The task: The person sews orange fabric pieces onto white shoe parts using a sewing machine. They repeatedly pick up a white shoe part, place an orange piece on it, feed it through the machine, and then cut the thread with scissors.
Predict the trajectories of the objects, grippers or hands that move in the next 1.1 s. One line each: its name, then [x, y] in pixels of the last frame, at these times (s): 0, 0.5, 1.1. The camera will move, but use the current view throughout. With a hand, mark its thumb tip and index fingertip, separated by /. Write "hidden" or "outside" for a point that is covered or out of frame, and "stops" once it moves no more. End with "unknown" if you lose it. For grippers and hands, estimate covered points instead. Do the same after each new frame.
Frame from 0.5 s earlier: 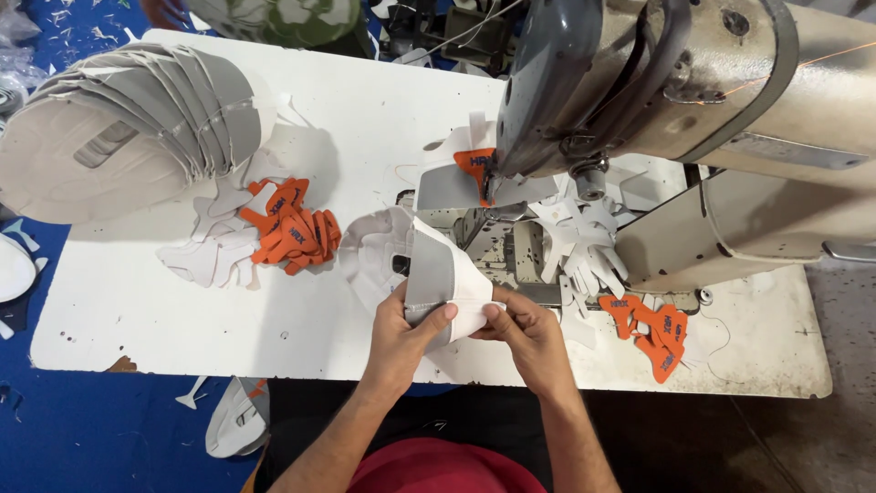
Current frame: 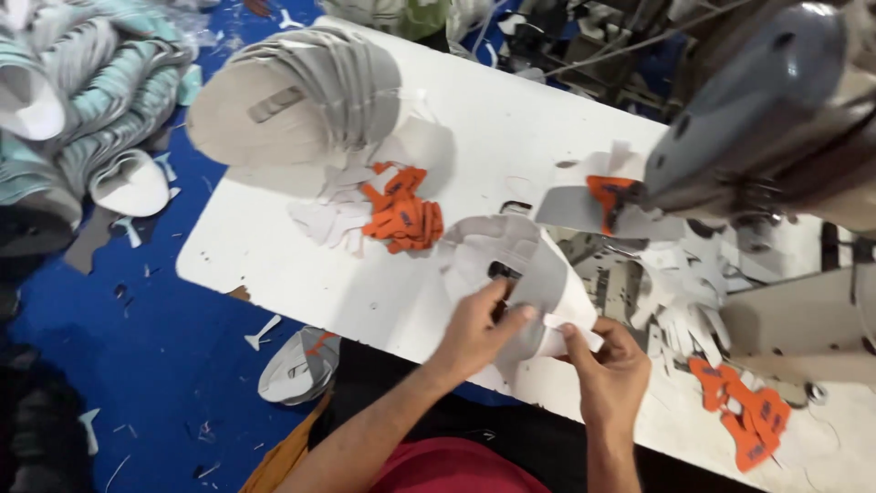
left hand: [530, 313]/[521, 297] [318, 225]/[310, 219] [506, 334]/[510, 322]
right hand: [570, 326]/[574, 322] [564, 327]/[565, 320] [556, 317]/[561, 307]

